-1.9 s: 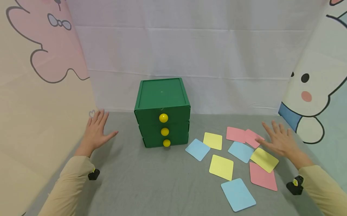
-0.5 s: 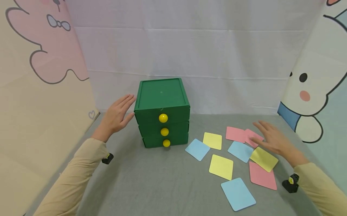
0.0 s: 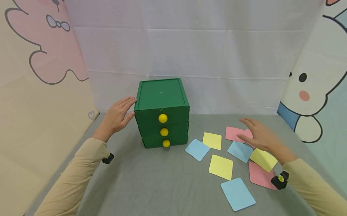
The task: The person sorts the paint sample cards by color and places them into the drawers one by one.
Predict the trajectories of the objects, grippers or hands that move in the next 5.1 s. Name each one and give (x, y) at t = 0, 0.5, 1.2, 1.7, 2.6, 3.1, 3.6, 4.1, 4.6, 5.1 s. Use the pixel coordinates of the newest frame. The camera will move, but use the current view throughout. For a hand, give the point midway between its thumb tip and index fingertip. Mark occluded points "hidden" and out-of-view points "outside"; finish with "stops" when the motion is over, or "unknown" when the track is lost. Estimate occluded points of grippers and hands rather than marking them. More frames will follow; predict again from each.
green top drawer with yellow knob: (162, 116) (162, 116) (162, 116) (162, 116) (162, 116) (163, 117) (163, 121) (163, 125) (163, 128) (163, 130)
right hand: (238, 128) (218, 123) (185, 122) (170, 124) (161, 119) (162, 121) (162, 126) (162, 132) (163, 137) (163, 141)

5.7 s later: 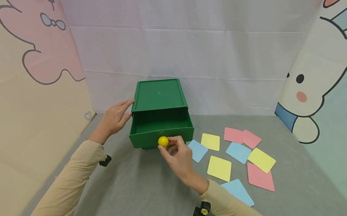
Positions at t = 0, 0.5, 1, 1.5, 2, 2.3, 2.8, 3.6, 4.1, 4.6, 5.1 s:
light blue paint sample card: (239, 193) (239, 193) (239, 193) (239, 193) (239, 193) (239, 196) (239, 197) (232, 180) (223, 155) (206, 129) (184, 109)
right hand: (162, 143) (172, 143) (204, 153) (229, 174) (233, 186) (235, 187) (237, 184) (232, 166) (224, 142) (213, 116) (195, 100)

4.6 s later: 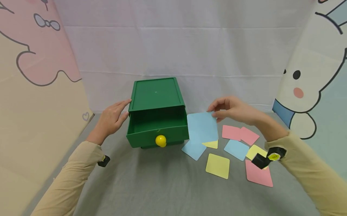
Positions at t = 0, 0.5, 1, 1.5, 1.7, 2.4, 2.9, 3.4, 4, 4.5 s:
light blue paint sample card: (202, 127) (181, 107) (172, 118) (172, 122) (172, 122) (170, 125) stops
right hand: (210, 115) (192, 99) (180, 107) (178, 113) (178, 114) (189, 111) (213, 115) (235, 127) (241, 146) (239, 150)

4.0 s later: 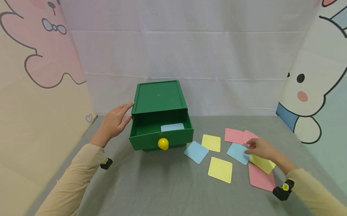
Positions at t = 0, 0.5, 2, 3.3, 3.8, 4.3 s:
light blue paint sample card: (239, 154) (239, 153) (243, 153) (216, 111) (186, 104) hidden
right hand: (244, 149) (242, 153) (251, 147) (225, 102) (194, 95) unknown

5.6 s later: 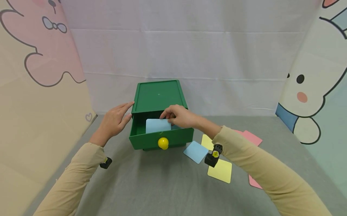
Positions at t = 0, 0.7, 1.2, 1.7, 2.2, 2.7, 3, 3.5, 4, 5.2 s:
light blue paint sample card: (196, 152) (196, 152) (196, 152) (196, 152) (195, 152) (195, 153) (198, 152) (207, 146) (214, 127) (174, 106)
right hand: (164, 120) (174, 110) (197, 110) (200, 141) (198, 150) (199, 150) (205, 147) (214, 139) (223, 120) (184, 97)

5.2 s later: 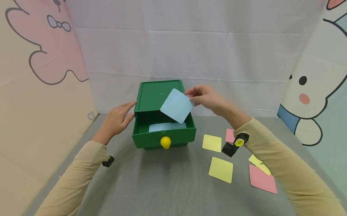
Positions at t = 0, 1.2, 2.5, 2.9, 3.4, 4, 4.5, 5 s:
light blue paint sample card: (177, 106) (152, 125) stops
right hand: (186, 97) (157, 119) (162, 111) (173, 114) (175, 137) (167, 145) (165, 144) (164, 139)

